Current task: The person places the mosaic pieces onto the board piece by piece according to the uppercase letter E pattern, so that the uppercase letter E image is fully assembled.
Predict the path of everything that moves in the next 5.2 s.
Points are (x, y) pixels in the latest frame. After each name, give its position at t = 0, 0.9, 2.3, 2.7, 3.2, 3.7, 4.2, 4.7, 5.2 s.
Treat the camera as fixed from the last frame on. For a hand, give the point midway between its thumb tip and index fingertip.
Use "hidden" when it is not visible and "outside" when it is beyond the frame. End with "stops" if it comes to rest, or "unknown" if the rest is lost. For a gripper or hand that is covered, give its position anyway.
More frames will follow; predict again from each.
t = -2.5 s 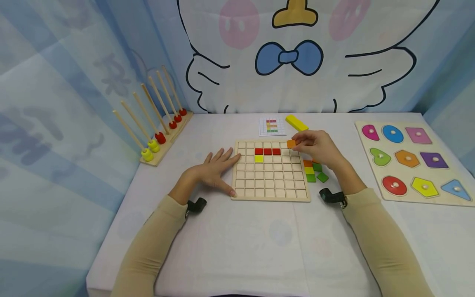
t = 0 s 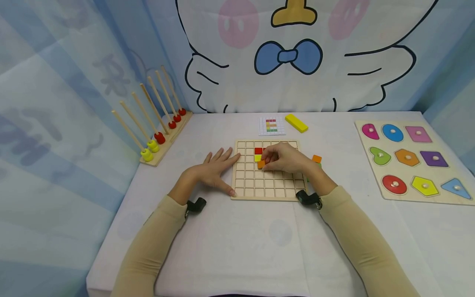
right hand: (264, 165) (262, 167) (274, 151) (289, 148) (300, 147) (312, 152) (313, 156) (313, 156) (314, 152)

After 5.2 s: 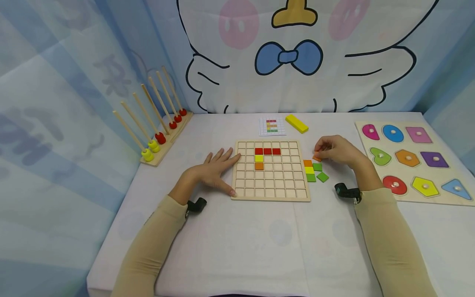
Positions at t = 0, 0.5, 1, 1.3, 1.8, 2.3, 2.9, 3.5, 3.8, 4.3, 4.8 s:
orange square tile: (317, 157) (314, 152) (303, 143) (296, 143) (280, 147) (269, 152) (271, 163) stops
right hand: (315, 153) (312, 148) (304, 142) (297, 143) (283, 147) (273, 154) (273, 164) (272, 166) (271, 167) (272, 161) (282, 149)

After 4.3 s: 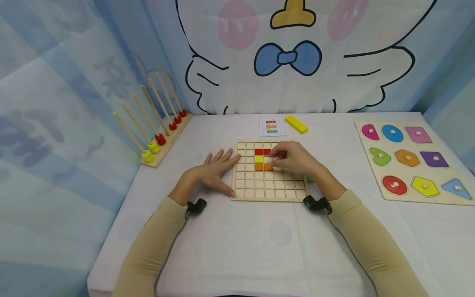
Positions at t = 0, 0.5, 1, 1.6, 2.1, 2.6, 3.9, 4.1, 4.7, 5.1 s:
orange square tile: (307, 164) (307, 164) (307, 164) (307, 164) (307, 164) (307, 163) (307, 158) (306, 155) (301, 147) (294, 148)
right hand: (271, 162) (282, 150) (293, 147) (305, 151) (305, 159) (306, 161) (305, 157) (305, 154) (302, 146) (297, 147)

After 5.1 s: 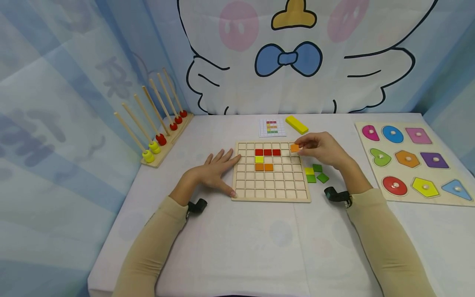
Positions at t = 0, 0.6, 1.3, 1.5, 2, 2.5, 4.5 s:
orange square tile: (295, 148) (284, 155) (280, 164) stops
right hand: (297, 148) (287, 155) (281, 165) (280, 166) (279, 167) (280, 167) (305, 157)

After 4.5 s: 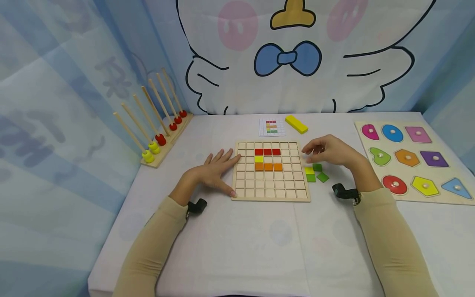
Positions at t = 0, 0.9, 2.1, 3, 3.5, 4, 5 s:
yellow square tile: (309, 171) (308, 170) (306, 161) (297, 150) (285, 150) (272, 153) (260, 165)
right hand: (304, 156) (308, 168) (305, 158) (298, 147) (288, 150) (275, 154) (263, 167)

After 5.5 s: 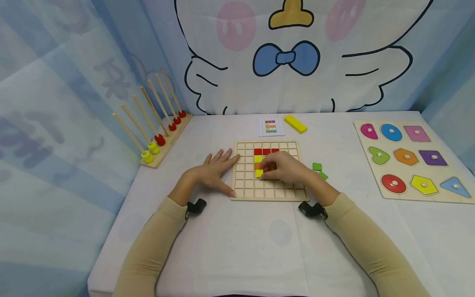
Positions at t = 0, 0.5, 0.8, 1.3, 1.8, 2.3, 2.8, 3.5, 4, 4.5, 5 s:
green square tile: (317, 167) (317, 167) (317, 167) (317, 167) (317, 167) (317, 167) (317, 167) (316, 165) (315, 164) (314, 163) (308, 155)
right hand: (261, 174) (260, 176) (260, 171) (268, 159) (287, 148) (305, 147) (311, 159) (313, 164) (312, 162) (312, 163) (307, 154)

